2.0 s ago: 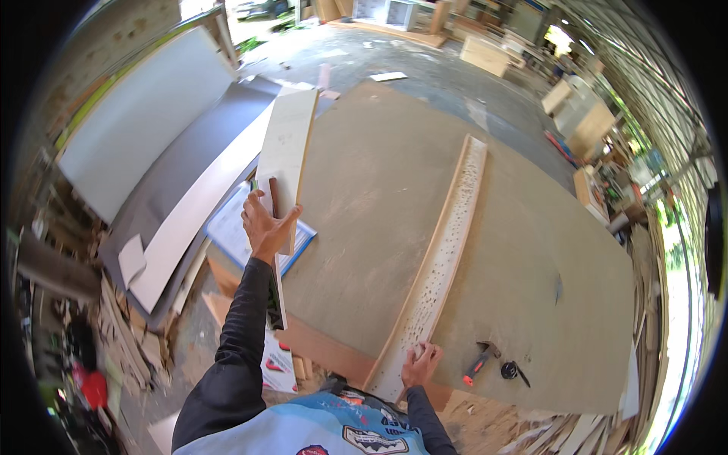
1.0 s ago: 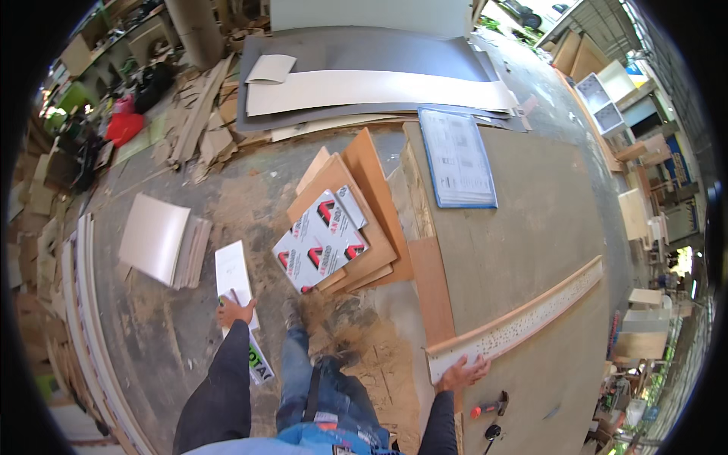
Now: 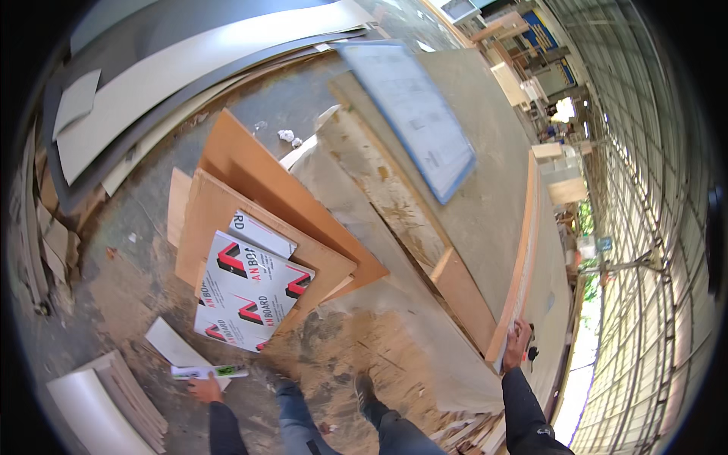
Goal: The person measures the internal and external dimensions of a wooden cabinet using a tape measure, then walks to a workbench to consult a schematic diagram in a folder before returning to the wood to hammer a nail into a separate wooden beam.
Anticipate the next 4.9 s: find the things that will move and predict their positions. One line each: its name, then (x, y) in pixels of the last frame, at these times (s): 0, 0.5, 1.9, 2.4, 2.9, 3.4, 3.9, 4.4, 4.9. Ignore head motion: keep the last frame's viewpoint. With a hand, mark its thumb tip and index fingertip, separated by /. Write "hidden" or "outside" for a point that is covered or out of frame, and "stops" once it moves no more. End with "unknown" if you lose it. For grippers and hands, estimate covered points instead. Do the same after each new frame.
blue folder with schematic: (412, 116) (412, 116) (241, 360) (221, 398) (216, 365) (216, 365) (216, 365) hidden hidden
long wooden beam with speckled white face: (524, 256) (524, 256) (524, 256) (524, 256) (524, 256) (524, 256) (524, 256) (536, 240) (533, 240)
claw hammer with red and black handle: (529, 340) (529, 340) (529, 340) (529, 340) (529, 340) (529, 340) (529, 340) (510, 346) (510, 369)
left hand: (209, 373)/(188, 377) (280, 154)/(265, 155) (237, 400)/(201, 388) (220, 406)/(202, 404) (253, 417)/(241, 416) (251, 372)/(245, 362) (472, 337)/(468, 315) (476, 337)/(477, 297) (476, 336)/(474, 299)
right hand: (511, 332)/(516, 322) (490, 330)/(502, 319) (501, 321)/(509, 311) (518, 313)/(521, 306) (517, 324)/(521, 316) (485, 328)/(494, 319) (512, 342)/(516, 340) (482, 350)/(480, 351) (478, 373)/(477, 375)

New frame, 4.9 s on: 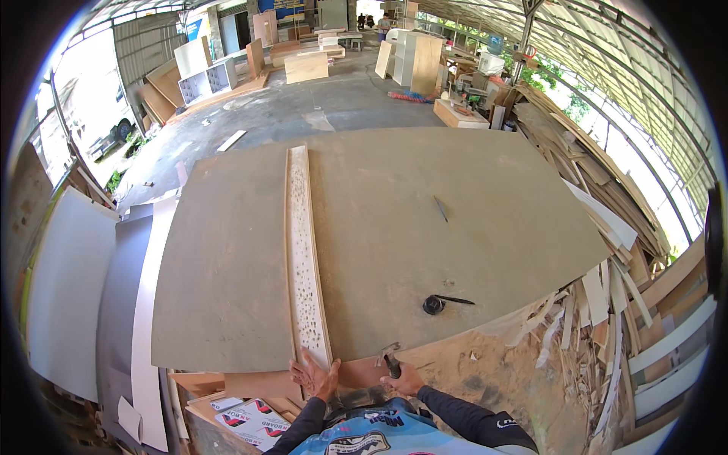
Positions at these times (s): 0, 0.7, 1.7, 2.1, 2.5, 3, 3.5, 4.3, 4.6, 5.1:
long wooden beam with speckled white face: (304, 253) (280, 257) (281, 263) (279, 263) (274, 264) (279, 263) (264, 267) (261, 293) (257, 292) (261, 312)
claw hammer with red and black handle: (391, 363) (311, 324) (300, 337) (298, 337) (296, 337) (302, 342) (299, 314) (289, 306) (279, 302) (296, 289)
left hand: (338, 363)/(301, 349) (297, 353)/(280, 333) (299, 355)/(281, 332) (296, 355)/(278, 332) (293, 355)/(279, 328) (290, 356)/(277, 330) (272, 379)/(266, 348) (267, 416)/(258, 386) (263, 416)/(256, 389) outside/(253, 447)
right hand: (381, 378)/(393, 374) (314, 325)/(318, 334) (315, 328)/(314, 337) (312, 328)/(311, 337) (311, 330)/(310, 338) (305, 331)/(304, 340) (313, 304)/(309, 313) (297, 297)/(295, 305) (284, 294)/(282, 302) (306, 283)/(302, 290)

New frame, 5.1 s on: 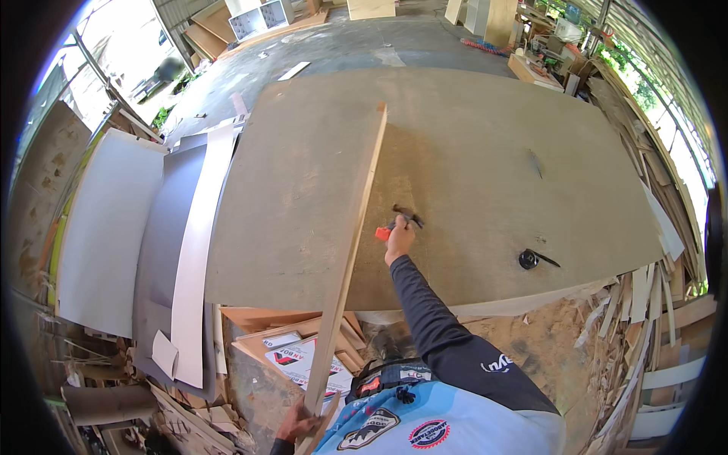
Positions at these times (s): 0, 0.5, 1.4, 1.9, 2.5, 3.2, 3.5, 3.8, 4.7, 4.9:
long wooden beam with speckled white face: (351, 245) (350, 262) (324, 248) (330, 190) (348, 189) (348, 206) stops
claw hammer with red and black handle: (398, 223) (392, 207) (359, 206) (400, 257) (398, 264) stops
black tape measure: (528, 259) (528, 259) (528, 259) (528, 259) (522, 261) (445, 278) (386, 296) (307, 283) (267, 271) (272, 269)
left hand: (317, 421)/(314, 394) (317, 440)/(310, 415) (308, 427)/(303, 402) (333, 320)/(319, 283) (362, 292)/(324, 278) (367, 270)/(321, 267) (367, 358)/(339, 361) outside (286, 449)/(289, 448) (219, 429)/(221, 428)
right hand: (398, 217)/(392, 224) (393, 199)/(387, 207) (359, 203)/(362, 213) (403, 263)/(409, 258) (511, 266)/(521, 252) (440, 281)/(445, 259) (385, 286)/(390, 263) (310, 275)/(315, 253) (282, 260)/(296, 252) (288, 259)/(301, 253)

